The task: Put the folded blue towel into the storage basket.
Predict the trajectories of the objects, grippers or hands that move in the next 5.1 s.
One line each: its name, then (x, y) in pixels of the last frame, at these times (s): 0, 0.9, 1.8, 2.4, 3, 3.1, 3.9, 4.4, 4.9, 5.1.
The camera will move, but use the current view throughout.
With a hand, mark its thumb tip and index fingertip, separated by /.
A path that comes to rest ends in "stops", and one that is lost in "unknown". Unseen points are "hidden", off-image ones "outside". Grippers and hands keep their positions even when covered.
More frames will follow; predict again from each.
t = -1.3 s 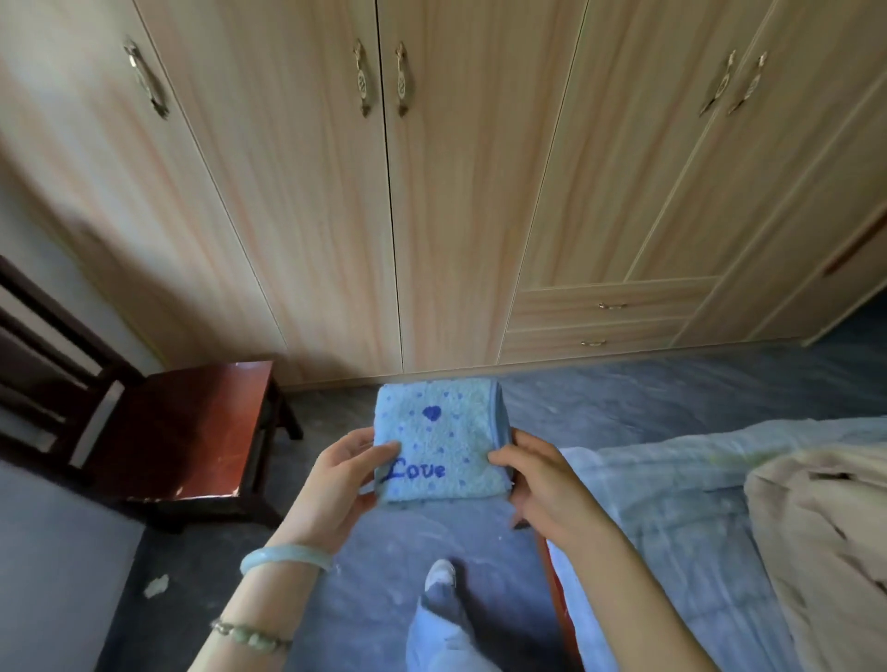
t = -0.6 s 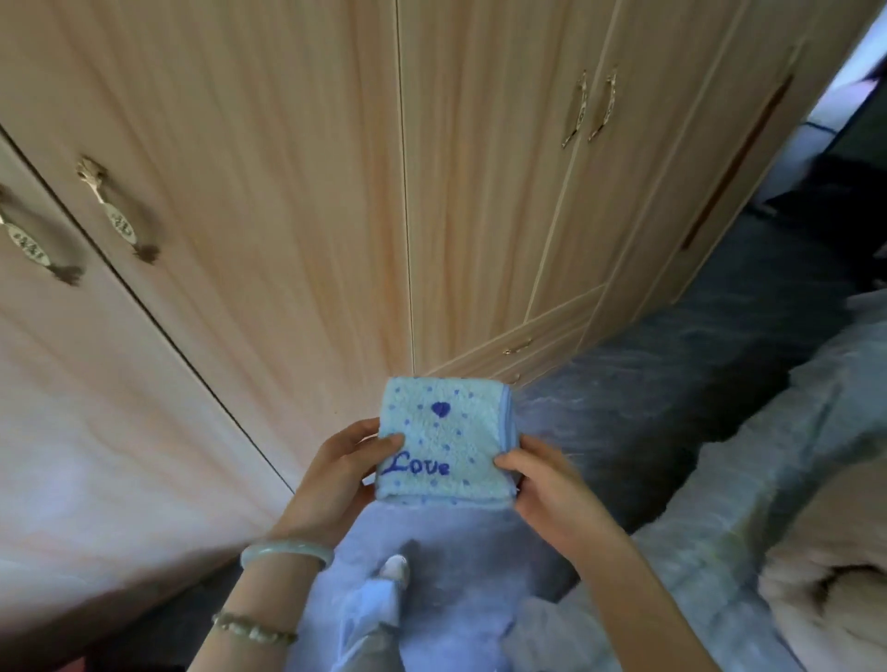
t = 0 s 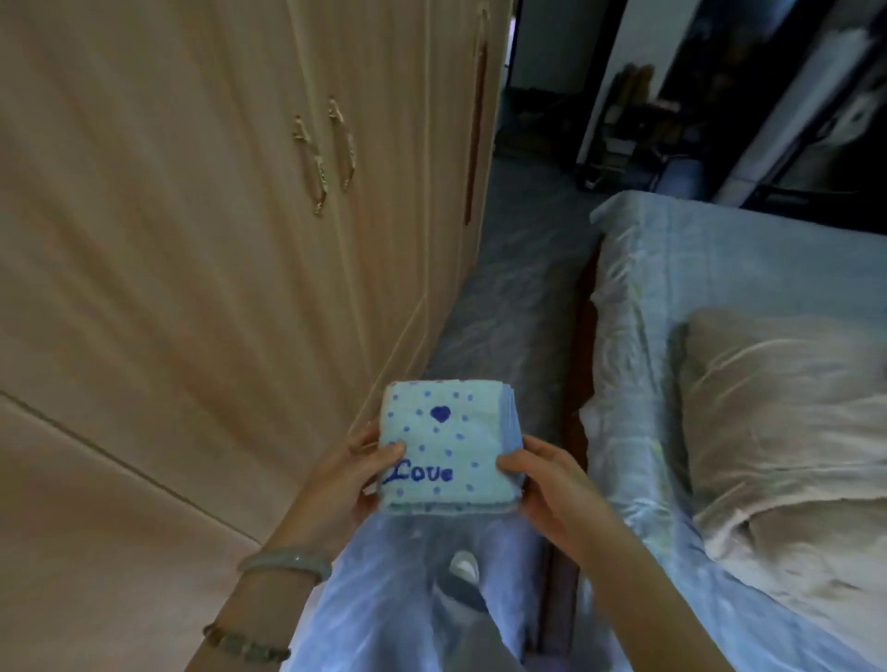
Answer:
folded blue dotted towel: (449, 446) (563, 188) (599, 86) (628, 59) (684, 57) (699, 58) (823, 68) outside outside outside
left hand: (403, 450)/(416, 431) (541, 183)/(540, 182) (584, 83)/(584, 83) (615, 56)/(618, 55) (675, 52)/(678, 54) (691, 53)/(694, 54) (818, 63)/(823, 66) outside outside outside
right hand: (491, 463)/(478, 441) (584, 201)/(579, 190) (613, 90)/(610, 86) (637, 62)/(636, 61) (688, 61)/(690, 61) (703, 60)/(705, 62) (826, 69)/(831, 73) outside outside outside

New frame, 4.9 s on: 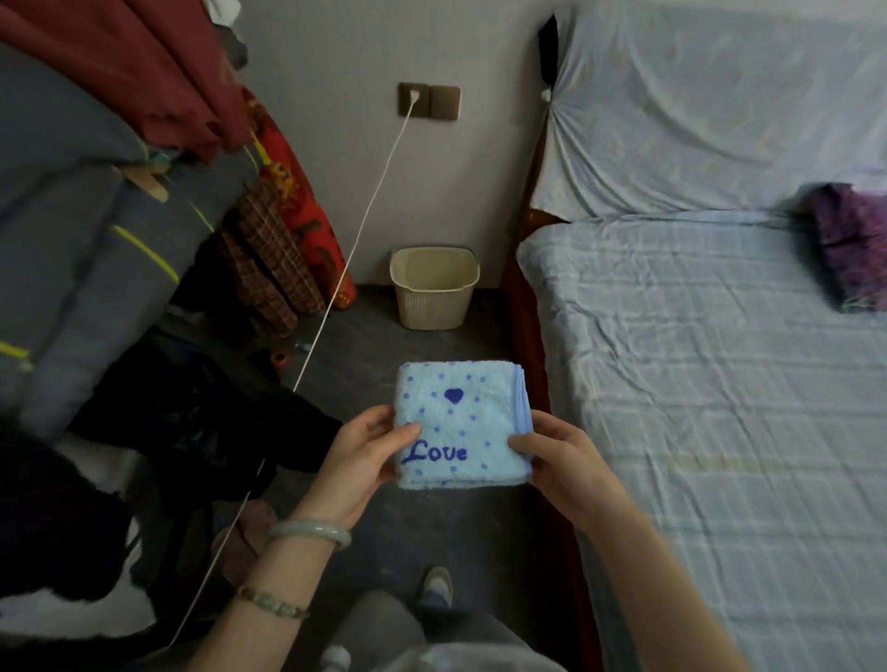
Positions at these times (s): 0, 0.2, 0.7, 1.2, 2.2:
folded blue dotted towel: (463, 424) (458, 345) (447, 204) (453, 179) (432, 287)
left hand: (417, 429)/(422, 414) (421, 348)/(423, 336) (421, 196)/(422, 192) (435, 181)/(432, 172) (426, 281)/(428, 278)
right hand: (506, 439)/(498, 413) (497, 354)/(491, 336) (472, 212)/(473, 207) (476, 184)/(475, 182) (443, 292)/(446, 295)

